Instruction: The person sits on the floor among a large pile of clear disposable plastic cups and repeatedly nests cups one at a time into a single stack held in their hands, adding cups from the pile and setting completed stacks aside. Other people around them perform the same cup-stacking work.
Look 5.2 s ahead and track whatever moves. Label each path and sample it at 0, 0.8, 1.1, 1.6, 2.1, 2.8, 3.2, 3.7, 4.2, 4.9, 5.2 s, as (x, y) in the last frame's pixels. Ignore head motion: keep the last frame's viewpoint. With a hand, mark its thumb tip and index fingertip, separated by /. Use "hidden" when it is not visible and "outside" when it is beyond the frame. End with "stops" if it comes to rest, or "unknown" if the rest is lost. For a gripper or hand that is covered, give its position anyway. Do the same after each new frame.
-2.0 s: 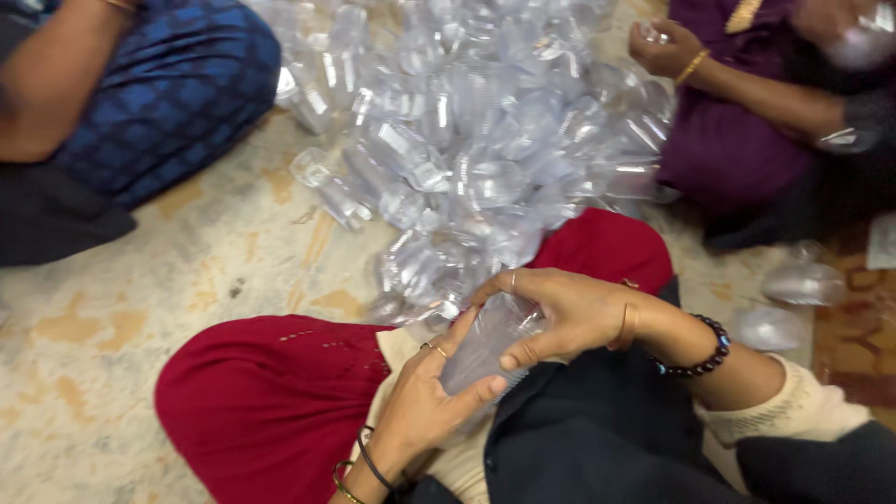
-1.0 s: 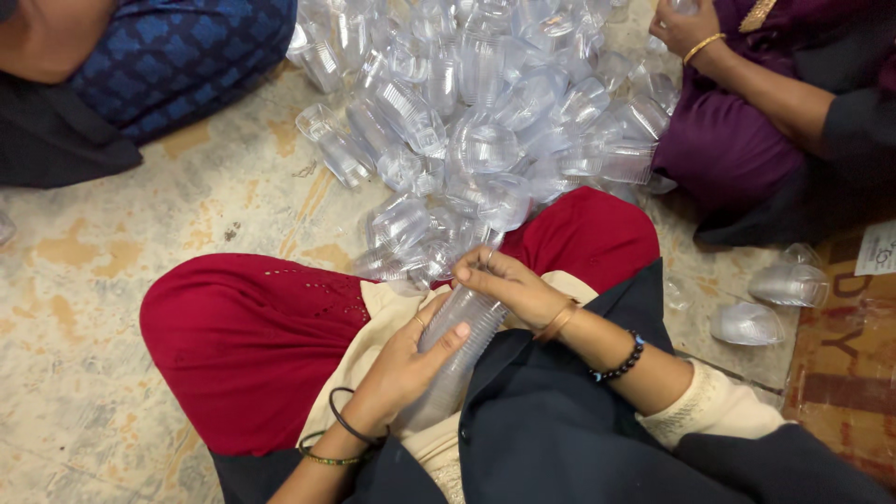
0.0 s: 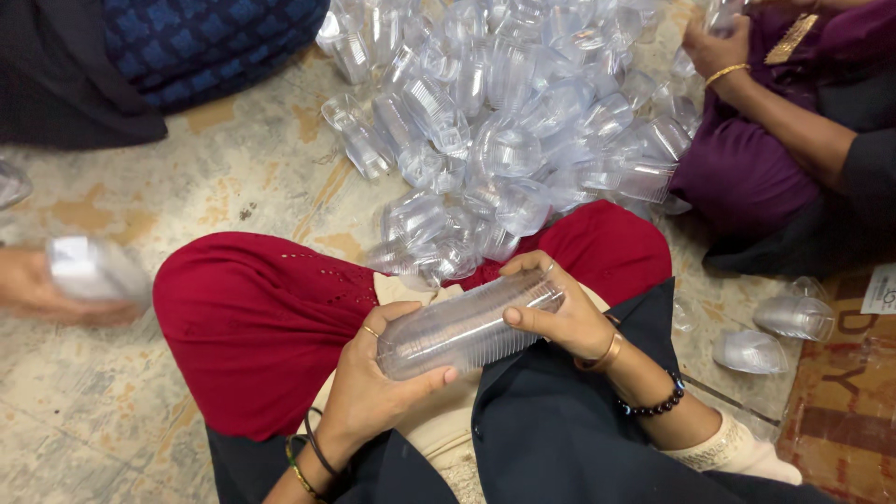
stack of clear plastic cups: (469, 326) (473, 329) (471, 335) (466, 329) (458, 320) (451, 298) (448, 302) (447, 302) (429, 272) stops
left hand: (451, 375)/(419, 310) (455, 364)/(424, 309) (441, 354)/(427, 319) (453, 359)/(430, 312) (428, 316)/(412, 291) (439, 313)/(409, 283) (439, 339)/(409, 287) (408, 311)/(420, 284) (386, 281)/(398, 259) stops
right hand: (508, 317)/(506, 276) (523, 296)/(515, 278) (514, 327)/(511, 272) (499, 321)/(503, 293) (488, 321)/(499, 282) (482, 280)/(489, 258) (500, 299)/(484, 259) (499, 282)/(508, 234) (510, 266)/(498, 251) (506, 275)/(501, 258) (506, 277)/(508, 262)

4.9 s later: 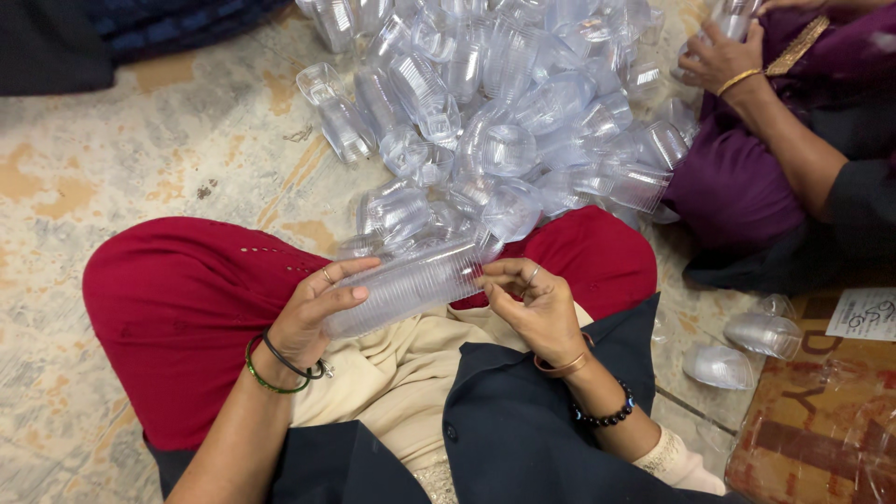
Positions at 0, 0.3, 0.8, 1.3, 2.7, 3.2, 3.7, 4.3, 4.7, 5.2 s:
right hand: (490, 289)/(486, 270) (490, 291)/(493, 275) (486, 292)/(484, 283) (480, 293)/(481, 283) (460, 302)/(476, 284) (454, 308)/(476, 282) (450, 310)/(474, 280) (440, 311)/(471, 276) (438, 313)/(471, 269) (436, 314)/(467, 266)

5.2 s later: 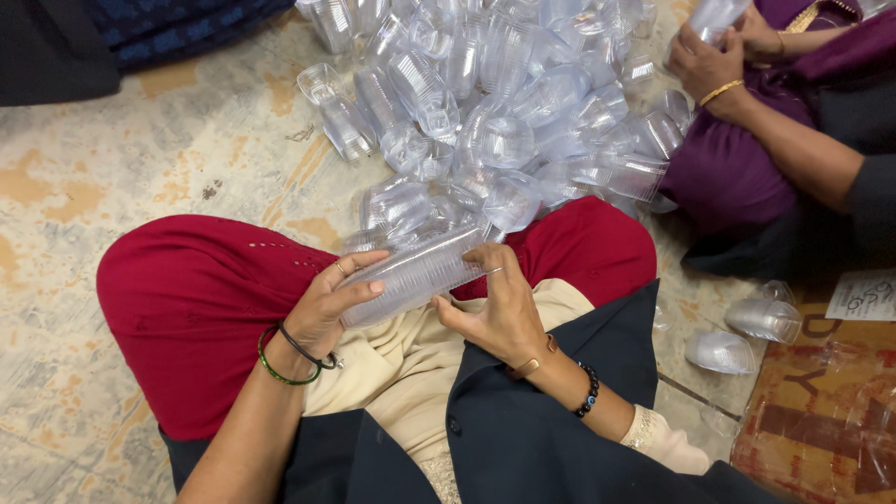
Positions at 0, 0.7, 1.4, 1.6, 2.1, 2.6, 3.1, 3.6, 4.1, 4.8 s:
left hand: (377, 286)/(386, 259) (378, 288)/(387, 258) (380, 285)/(388, 258) (379, 284)/(389, 257) (382, 288)/(392, 257) (384, 284)/(395, 261) (387, 280)/(401, 265) (389, 288)/(398, 260) (397, 301)/(399, 261) (399, 311)/(402, 267)
right hand: (441, 300)/(471, 253) (430, 300)/(469, 240) (426, 306)/(453, 245) (425, 309)/(451, 246) (421, 309)/(436, 252) (420, 310)/(440, 251) (421, 312)/(442, 249) (421, 311)/(433, 251) (417, 318)/(435, 256) (418, 328)/(442, 261)

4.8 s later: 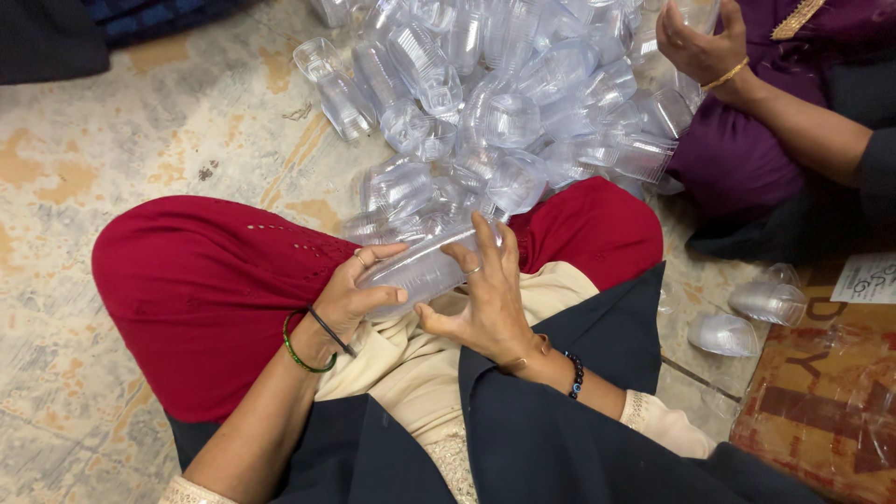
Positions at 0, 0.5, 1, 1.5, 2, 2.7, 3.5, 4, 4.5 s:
stack of clear plastic cups: (424, 269) (432, 278) (434, 277) (432, 278) (431, 278) (443, 278) (499, 246) (449, 273) (452, 270)
clear plastic cup: hidden hidden hidden hidden hidden hidden (443, 300) (448, 322) (448, 322)
left hand: (402, 294)/(404, 250) (422, 297)/(415, 258) (418, 297)/(411, 258) (416, 300)/(413, 258) (405, 303)/(416, 256) (432, 299)/(421, 263) (476, 321)/(433, 238) (438, 314)/(414, 257) (425, 263)/(419, 249)
right hand: (421, 311)/(446, 243) (435, 318)/(462, 250) (433, 315)/(456, 253) (430, 313)/(458, 252) (448, 320)/(465, 241) (468, 301)/(466, 236) (487, 284)/(524, 208) (479, 304)/(503, 224) (479, 280)/(493, 229)

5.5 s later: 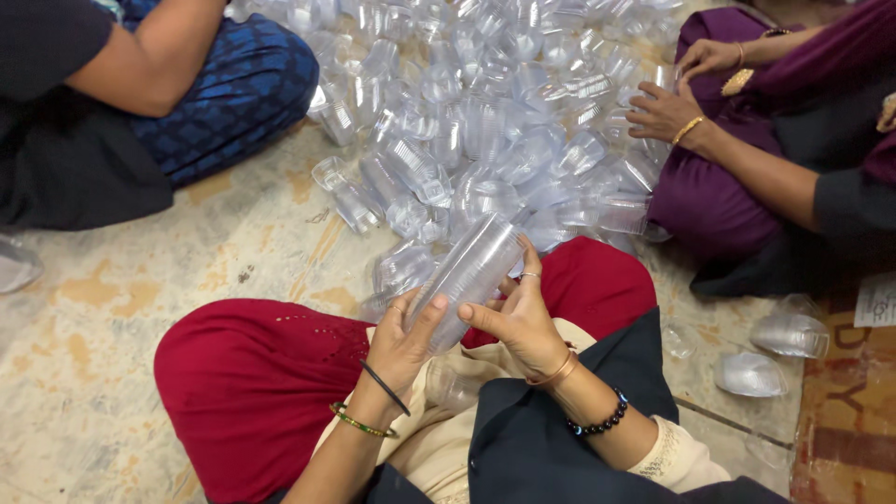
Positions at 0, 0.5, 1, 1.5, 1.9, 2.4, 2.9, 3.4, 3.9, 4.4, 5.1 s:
stack of clear plastic cups: (465, 280) (460, 289) (449, 349) (420, 402) (433, 406) (437, 400) (412, 391) (378, 367) (412, 399) (343, 390) (371, 385)
clear plastic cup: hidden hidden (363, 286) (411, 323) (432, 329) (447, 325) (600, 261) (746, 364) (731, 362) stops
left hand: (440, 300)/(435, 286) (439, 320)/(424, 298) (334, 268)/(351, 258) (396, 310)/(384, 296) (439, 336)/(411, 308) (457, 355)/(436, 314) (406, 369)/(409, 318) (346, 294)/(361, 284) (376, 329)/(410, 326) (309, 328)/(348, 313) (362, 339)/(382, 316)
right hand: (466, 310)/(517, 234) (461, 319)/(511, 241) (474, 397)/(466, 269) (441, 448)/(444, 322) (465, 337)/(452, 331) (467, 359)/(460, 355) (620, 275)/(613, 274) (754, 348)/(758, 352) (535, 270)/(536, 265) (463, 324)/(428, 296) (431, 343)/(419, 303)

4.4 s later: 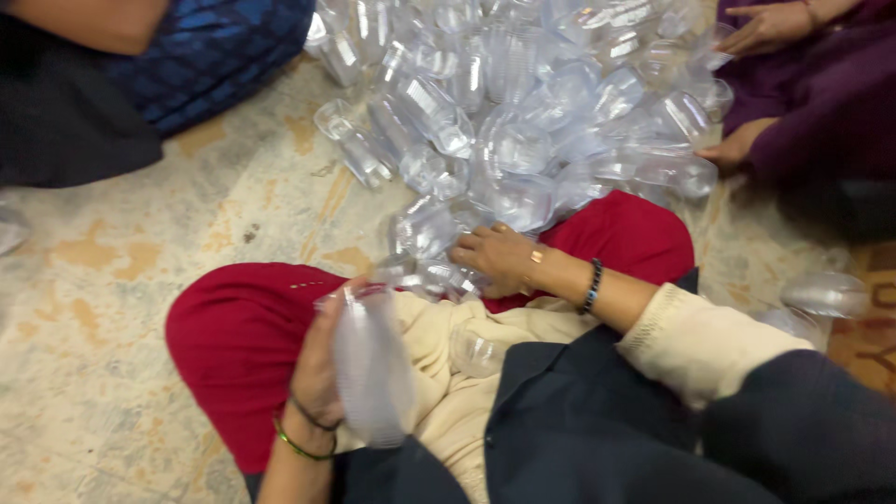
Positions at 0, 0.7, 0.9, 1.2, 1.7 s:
stack of clear plastic cups: (371, 367) (400, 361) (384, 359) (410, 355) (403, 370)
clear plastic cup: hidden (460, 269) (469, 264) (469, 252) (408, 309)
left hand: (331, 303)/(371, 284) (390, 314)/(407, 285) (355, 308)/(381, 282) (423, 327)/(414, 279) (420, 343)/(397, 280)
right hand: (488, 288)/(451, 259) (456, 309)/(442, 266) (463, 305)/(458, 258) (478, 264)/(486, 269) (431, 339)/(415, 333)

